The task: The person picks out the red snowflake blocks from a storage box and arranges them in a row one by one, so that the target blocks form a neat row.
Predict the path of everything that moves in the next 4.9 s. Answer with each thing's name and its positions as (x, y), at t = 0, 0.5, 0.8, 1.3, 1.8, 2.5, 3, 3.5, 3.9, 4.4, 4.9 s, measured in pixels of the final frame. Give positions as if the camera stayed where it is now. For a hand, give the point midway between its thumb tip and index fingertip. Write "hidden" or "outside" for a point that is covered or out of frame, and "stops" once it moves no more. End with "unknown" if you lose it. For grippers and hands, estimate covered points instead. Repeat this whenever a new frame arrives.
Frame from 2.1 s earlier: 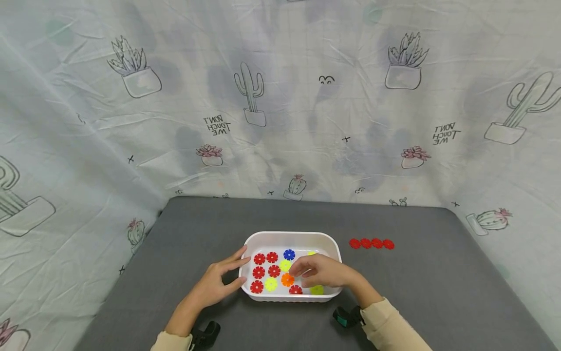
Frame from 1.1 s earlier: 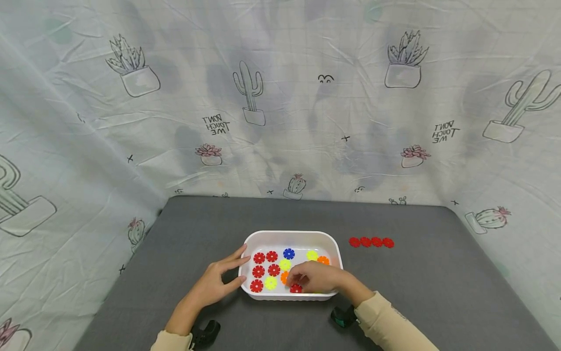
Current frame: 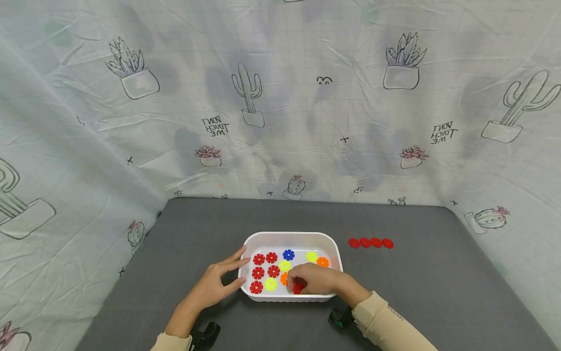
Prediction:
red snowflake block: (297, 289) (295, 281) (293, 273) (292, 264) (318, 245) (380, 236) (401, 238) (401, 242) stops
right hand: (290, 297) (289, 289) (286, 281) (288, 267) (315, 249) (379, 237) (398, 239) (401, 241) (401, 243) (404, 242) (387, 232)

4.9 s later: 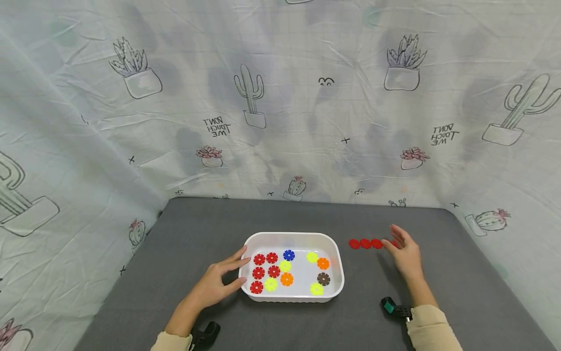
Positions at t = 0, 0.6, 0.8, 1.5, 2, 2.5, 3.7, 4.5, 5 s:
red snowflake block: (274, 272) (274, 272) (274, 272) (274, 272) (274, 272) (274, 272) (274, 267) (273, 257) (302, 250)
right hand: (387, 234) (341, 229) (318, 233) (265, 246) (266, 265) (267, 272) (268, 274) (269, 260) (299, 251)

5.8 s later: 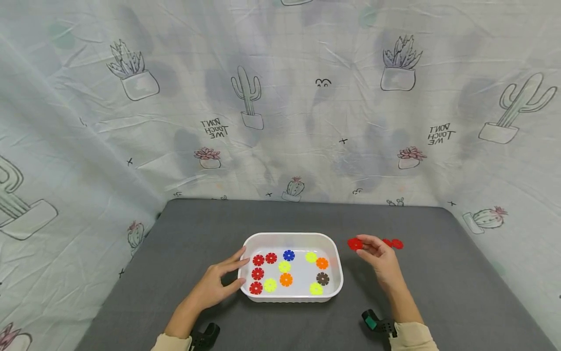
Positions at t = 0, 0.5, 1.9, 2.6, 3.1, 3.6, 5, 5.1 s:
red snowflake block: (355, 244) (357, 255) stops
right hand: (356, 246) (356, 255) (357, 253) (347, 248) (325, 249) (281, 249) (267, 258) (267, 258)

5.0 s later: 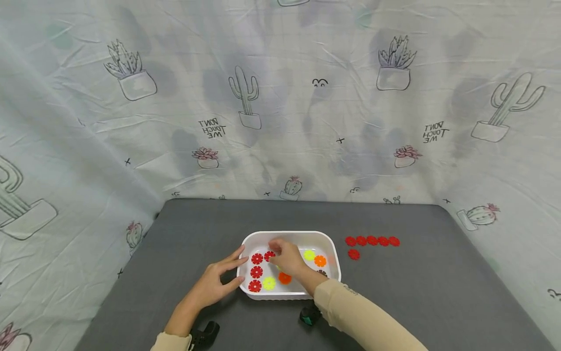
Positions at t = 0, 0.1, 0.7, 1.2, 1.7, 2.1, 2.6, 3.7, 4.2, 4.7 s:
red snowflake block: (269, 256) (269, 256) (269, 257) (268, 256) (269, 257) (268, 256) (269, 252) (328, 240) (361, 246) (365, 251)
right hand: (266, 255) (265, 256) (265, 258) (263, 258) (264, 260) (263, 261) (263, 256) (326, 242) (359, 246) (364, 250)

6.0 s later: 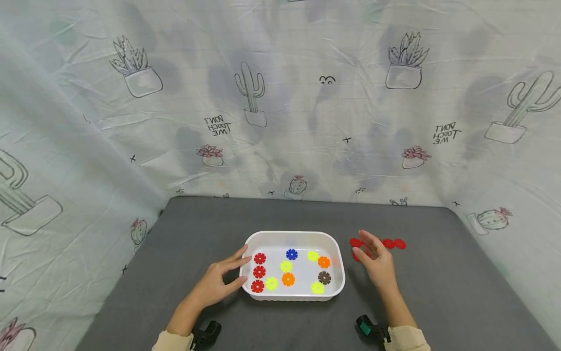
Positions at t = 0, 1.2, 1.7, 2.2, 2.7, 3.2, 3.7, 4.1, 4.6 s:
red snowflake block: (259, 258) (259, 258) (259, 258) (259, 258) (259, 257) (259, 258) (260, 254) (257, 253) (272, 245)
right hand: (356, 241) (252, 237) (253, 248) (256, 255) (253, 258) (252, 262) (253, 257) (251, 255) (268, 246)

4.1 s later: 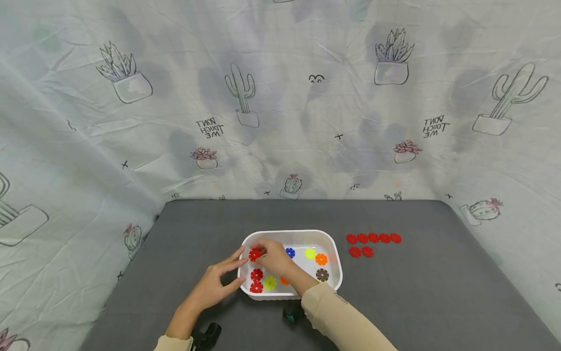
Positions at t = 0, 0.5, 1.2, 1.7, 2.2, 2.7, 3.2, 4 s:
red snowflake block: (254, 254) (268, 246) (326, 235) (361, 239) (379, 244) (378, 248) stops
right hand: (248, 256) (264, 247) (324, 237) (361, 240) (380, 244) (379, 248) (381, 248) (373, 240)

